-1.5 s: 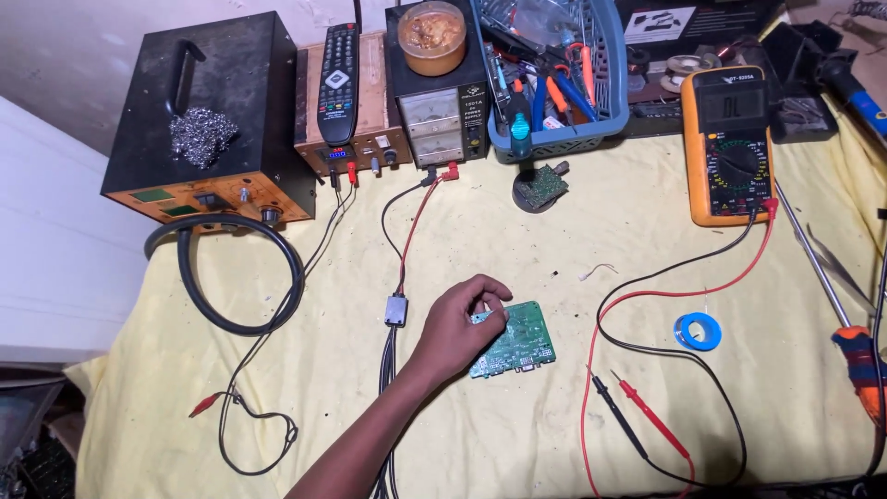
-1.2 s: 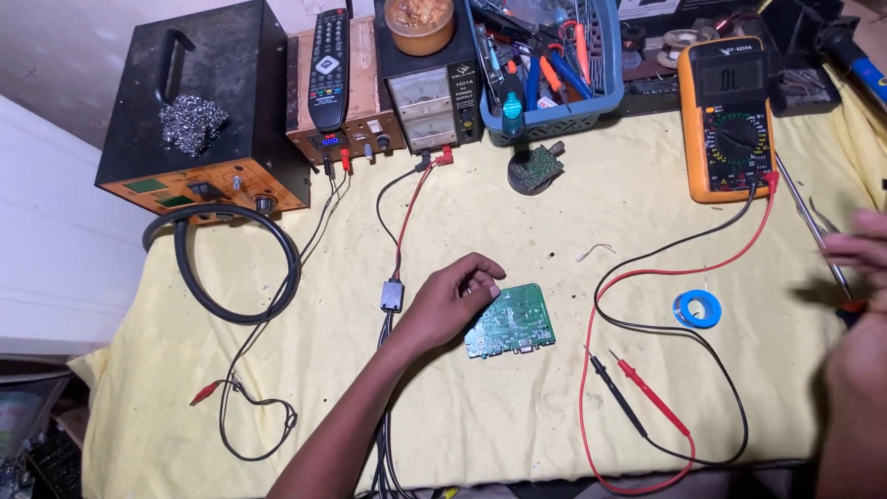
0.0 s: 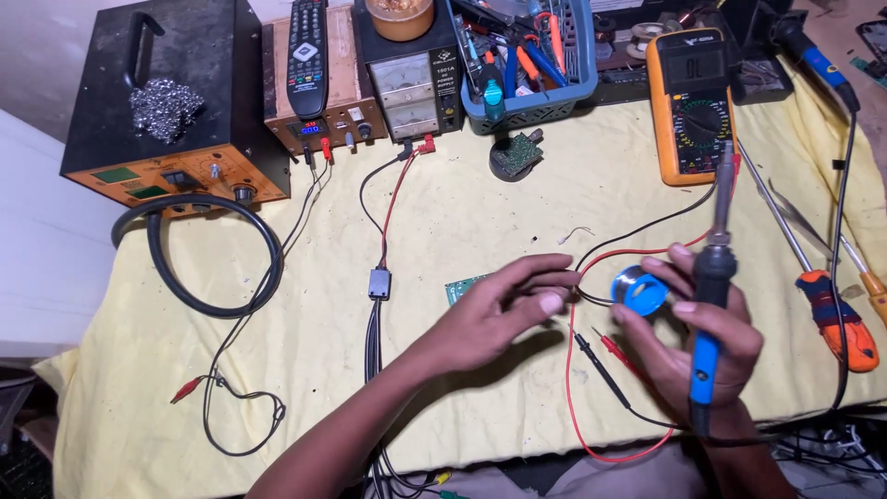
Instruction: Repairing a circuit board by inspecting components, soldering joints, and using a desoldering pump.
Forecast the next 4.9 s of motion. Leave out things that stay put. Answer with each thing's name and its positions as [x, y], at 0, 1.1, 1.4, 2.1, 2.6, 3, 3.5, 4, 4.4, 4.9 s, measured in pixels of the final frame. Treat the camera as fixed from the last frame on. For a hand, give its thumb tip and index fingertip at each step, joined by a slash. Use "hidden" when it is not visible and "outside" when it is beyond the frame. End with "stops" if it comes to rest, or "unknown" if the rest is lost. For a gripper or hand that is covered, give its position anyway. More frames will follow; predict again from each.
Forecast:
blue solder wire spool: [639, 291] [444, 280] [449, 282] [452, 284] [453, 284] [452, 285] [453, 284] [438, 271] stops
blue-handled soldering iron: [711, 294] [612, 320] [606, 332] [597, 339] stops
left hand: [552, 299]/[568, 264] [469, 279]/[469, 279] [471, 278]/[470, 282] [471, 281]/[470, 284] [474, 280]/[471, 285] [474, 279]/[471, 285] [474, 280]/[472, 284] [463, 261]/[463, 261] [455, 251]/[457, 254] [452, 253]/[458, 249]
right hand: [615, 317]/[678, 304] [583, 306]/[581, 282] [575, 321]/[582, 312] [568, 328]/[575, 320] stops

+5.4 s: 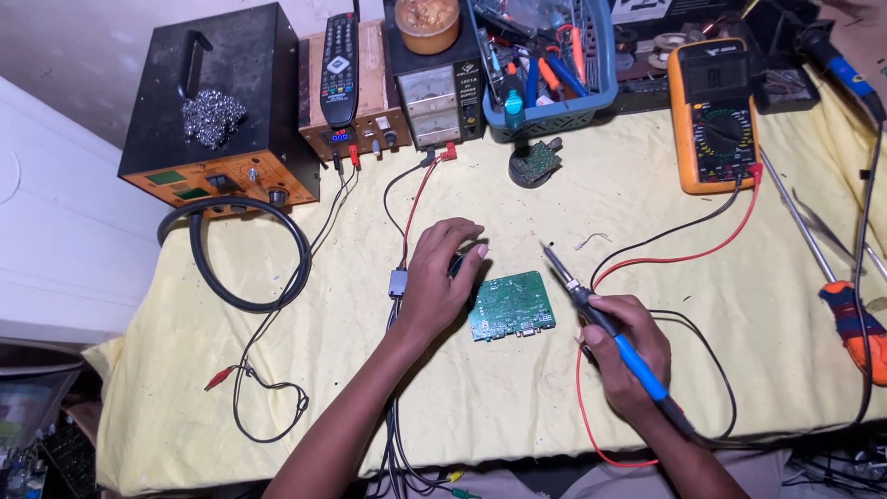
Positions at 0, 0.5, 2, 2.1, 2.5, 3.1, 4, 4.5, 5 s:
green circuit board: [510, 305] [510, 305] [522, 310] [520, 318] [519, 320] [519, 327] stops
blue-handled soldering iron: [615, 340] [634, 333] [575, 301] [572, 306] [571, 313] [569, 317] [570, 317] [572, 314] [627, 341]
black and teal desoldering pump: [513, 97] [518, 91] hidden hidden [448, 449] [453, 456] [456, 447] [430, 434] [431, 304]
left hand: [482, 248]/[482, 234] [519, 114]/[522, 97] unknown
right hand: [592, 329]/[595, 304] [605, 329]/[613, 295] [544, 344]/[539, 285] [547, 349]/[540, 292] [546, 350]/[543, 303] [548, 355]/[541, 304] [547, 354]/[541, 308] [549, 353]/[541, 306] [600, 333]/[591, 299]

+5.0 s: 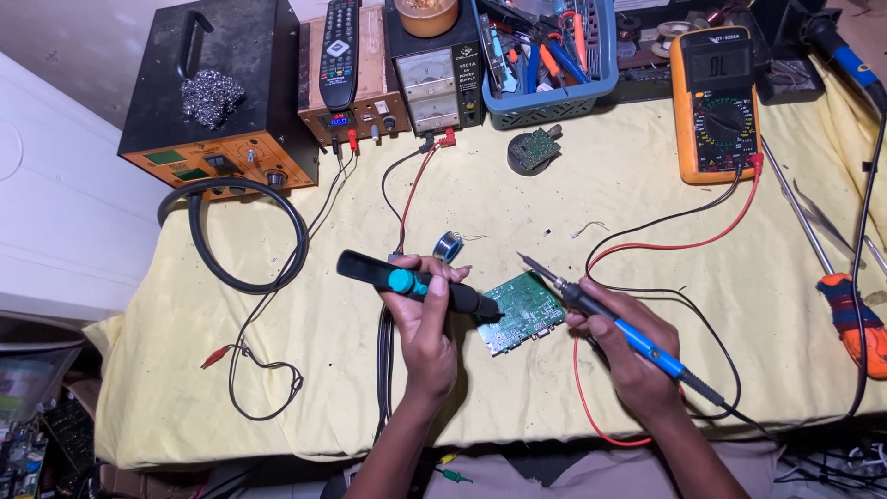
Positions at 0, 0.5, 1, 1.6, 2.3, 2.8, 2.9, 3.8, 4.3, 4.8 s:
blue-handled soldering iron: [618, 327] [604, 354] stops
right hand: [591, 318]/[583, 285] [575, 340]/[569, 321] [570, 341]/[565, 322] stops

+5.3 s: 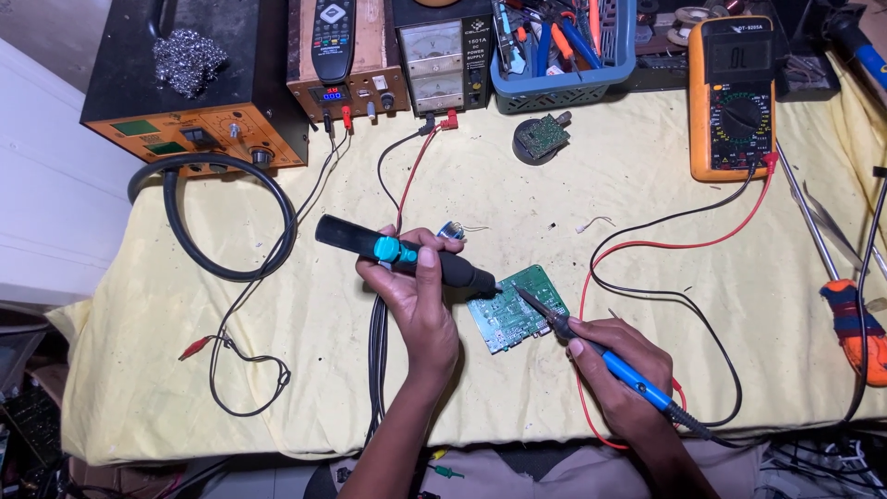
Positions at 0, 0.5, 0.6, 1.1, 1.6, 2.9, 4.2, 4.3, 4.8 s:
blue-handled soldering iron: [607, 356] [608, 357] [608, 357] [608, 357] [609, 358] [647, 359] [653, 363] stops
black and teal desoldering pump: [409, 255] [430, 232] [434, 231] [448, 230] [465, 228] [423, 408] [477, 402] [478, 399] [476, 391]
left hand: [425, 250]/[398, 237] [436, 226]/[435, 210] [439, 225]/[439, 211] [459, 224]/[457, 209] [482, 228]/[480, 210] [360, 378]/[433, 427] [441, 352]/[486, 408] [455, 360]/[491, 390] [453, 357]/[487, 374]
right hand: [574, 344]/[570, 325] [573, 344]/[570, 325] [573, 344]/[571, 324] [573, 345]/[572, 324] [573, 343]/[571, 324] [623, 344]/[621, 324] [630, 345]/[625, 322] stops

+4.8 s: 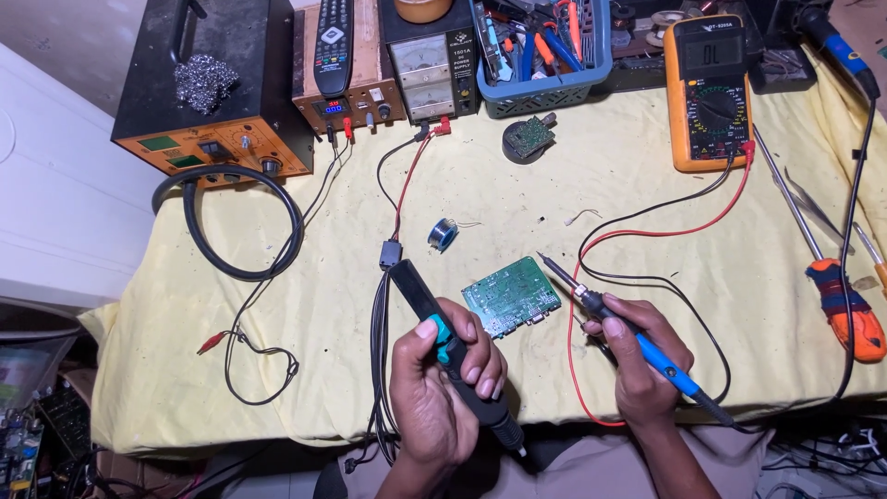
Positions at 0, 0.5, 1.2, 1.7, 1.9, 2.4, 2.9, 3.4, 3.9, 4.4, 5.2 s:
green circuit board: [510, 297] [510, 297] [510, 297] [510, 297] [510, 297] [510, 297] [510, 297] [510, 297] [518, 298] [507, 294] [489, 209]
blue-handled soldering iron: [635, 337] [634, 335] [638, 337] [641, 332] [763, 277] outside outside hidden hidden hidden hidden
black and teal desoldering pump: [456, 356] [453, 351] [483, 354] [457, 343] [446, 335] [398, 329] [363, 332] [400, 279] [618, 201] [627, 207] [627, 207]
small wire with white connector: [582, 213] [582, 213] [582, 213] [582, 213] [582, 213] [582, 213] [582, 213] [582, 213] [582, 213] [545, 225] [553, 204]
left hand: [435, 326]/[467, 341] [428, 325]/[466, 324] [485, 330]/[494, 298] [417, 290]/[458, 339] [417, 304]/[443, 310] [366, 308]/[399, 295] [339, 317]/[366, 299] [388, 263]/[397, 250] [523, 328]/[493, 257] [514, 321]/[476, 251] [465, 212]/[491, 183]
right hand: [613, 322]/[608, 302] [614, 321]/[608, 301] [616, 321]/[611, 301] [628, 316]/[621, 294] [751, 251]/[749, 234] outside outside [713, 48]/[678, 69] [604, 221]/[623, 208] [544, 225]/[540, 218] [556, 201]/[553, 193]

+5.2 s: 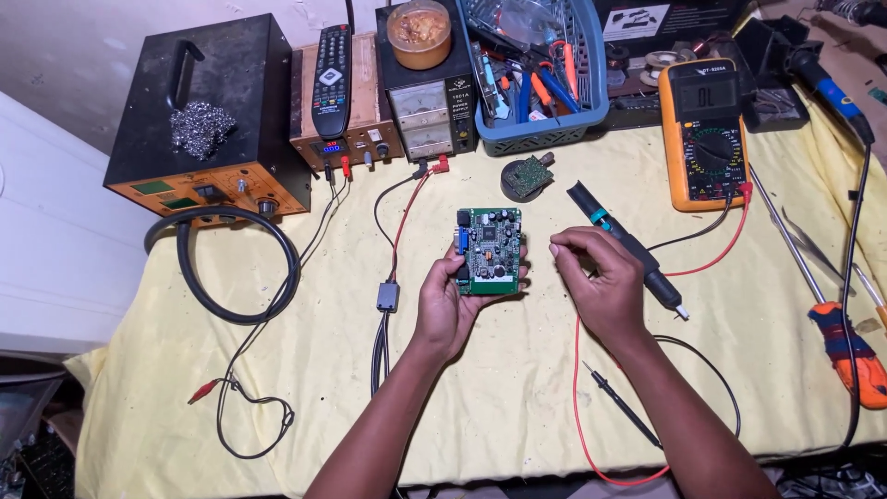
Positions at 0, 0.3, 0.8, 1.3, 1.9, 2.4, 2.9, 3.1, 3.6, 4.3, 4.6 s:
green circuit board: [488, 251] [497, 255] [500, 257] [501, 258] [501, 257] [501, 257] [501, 262] [501, 262] [500, 258] [506, 258] [509, 257]
small wire with white connector: [553, 248] [545, 256] [540, 257] [546, 255] [537, 258] [540, 260] [538, 263] [541, 269] [542, 261] [535, 260] hidden
left hand: [464, 258]/[490, 227] [474, 260]/[499, 230] [475, 260]/[498, 229] [477, 261]/[500, 231] [477, 259]/[497, 227] [478, 259]/[500, 228] [475, 260]/[500, 233] [474, 260]/[500, 234] [475, 257]/[499, 228] [482, 264]/[503, 233] [485, 266]/[507, 235]
right hand: [556, 247]/[553, 239] [548, 251]/[546, 244] [545, 254]/[544, 246] [552, 250]/[547, 246] [542, 255]/[540, 248] [544, 254]/[543, 248] [541, 257]/[542, 250] [545, 255]/[545, 250] [546, 251]/[545, 245] [537, 257]/[536, 250] [536, 258]/[536, 251]

